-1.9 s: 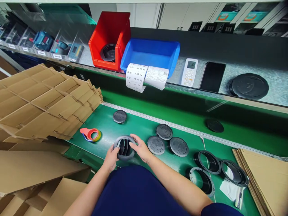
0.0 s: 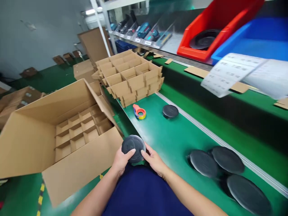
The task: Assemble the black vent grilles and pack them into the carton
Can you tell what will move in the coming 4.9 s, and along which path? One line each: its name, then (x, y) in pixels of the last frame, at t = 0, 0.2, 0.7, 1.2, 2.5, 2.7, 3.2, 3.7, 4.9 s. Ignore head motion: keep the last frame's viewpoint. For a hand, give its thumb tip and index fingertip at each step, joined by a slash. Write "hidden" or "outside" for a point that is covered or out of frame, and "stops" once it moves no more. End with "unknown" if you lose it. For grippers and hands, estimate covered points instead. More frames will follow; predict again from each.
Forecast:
round black vent grille: (134, 149) (116, 142) (110, 132) (106, 126) stops
round black vent grille: (203, 163) (203, 163) (203, 163) (203, 163) (201, 160) (181, 154) (141, 150) (132, 147) (125, 145)
left hand: (134, 149)/(131, 143) (113, 142)/(113, 140) unknown
right hand: (141, 151)/(139, 140) (132, 151)/(133, 142) (122, 148)/(127, 145) (149, 157)/(153, 157) (202, 164)/(207, 170) (186, 157)/(190, 158) (150, 145)/(149, 142) (142, 139)/(142, 136) (133, 134)/(132, 133)

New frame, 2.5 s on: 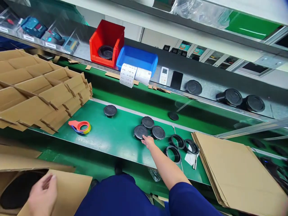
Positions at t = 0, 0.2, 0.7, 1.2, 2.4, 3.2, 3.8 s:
round black vent grille: (141, 132) (131, 137) (103, 163) (90, 169) (78, 177) (61, 191) outside
right hand: (142, 134)/(145, 135) (134, 136)/(136, 135) (108, 150)/(106, 148) (98, 152)/(96, 148) (85, 155)/(84, 154) (75, 165)/(74, 164) (72, 172)/(79, 167)

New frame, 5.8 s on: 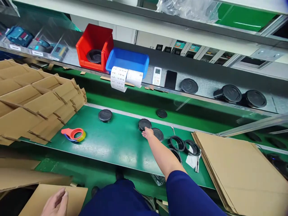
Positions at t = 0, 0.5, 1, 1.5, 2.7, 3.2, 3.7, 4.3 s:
round black vent grille: (144, 125) (136, 126) (102, 155) (77, 180) (59, 192) (56, 191) (48, 200) (34, 213)
left hand: (67, 193)/(65, 190) (80, 185)/(78, 182) (90, 169)/(88, 165) (75, 186)/(78, 169) (62, 195)/(48, 182) (59, 197)/(43, 185) (58, 195)/(61, 183) (44, 207)/(52, 190)
right hand: (144, 125)/(144, 127) (137, 129)/(136, 132) (108, 158)/(115, 154) (88, 182)/(98, 171) (77, 190)/(86, 179) (76, 190)/(85, 180) (67, 198)/(78, 183) (60, 205)/(73, 192)

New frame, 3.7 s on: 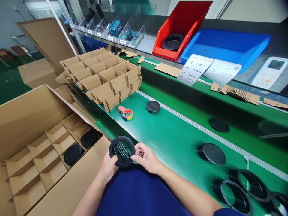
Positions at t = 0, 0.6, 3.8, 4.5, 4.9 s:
round black vent grille: (122, 152) (114, 154) hidden (55, 173) (55, 173)
round black vent grille: (213, 154) (213, 154) (195, 145) (137, 147) (126, 157)
left hand: (123, 152)/(122, 145) (116, 154)/(117, 146) (124, 147)/(122, 145) (136, 151)/(135, 141) (119, 151)/(117, 139)
right hand: (131, 159)/(135, 153) (125, 159)/(131, 157) (199, 149)/(199, 152) (146, 153)/(152, 153) (142, 162)/(139, 163)

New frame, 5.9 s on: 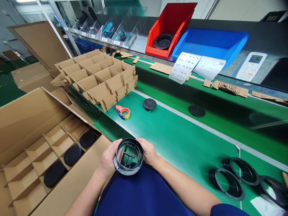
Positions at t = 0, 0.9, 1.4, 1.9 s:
round black vent grille: (129, 156) (127, 153) (124, 147) (120, 147)
left hand: (121, 151)/(122, 141) (121, 149)/(121, 140) (121, 149)/(113, 133) (120, 151)/(118, 138)
right hand: (137, 147)/(133, 145) (135, 145)/(132, 145) (132, 151)/(134, 150) (127, 157)/(129, 158)

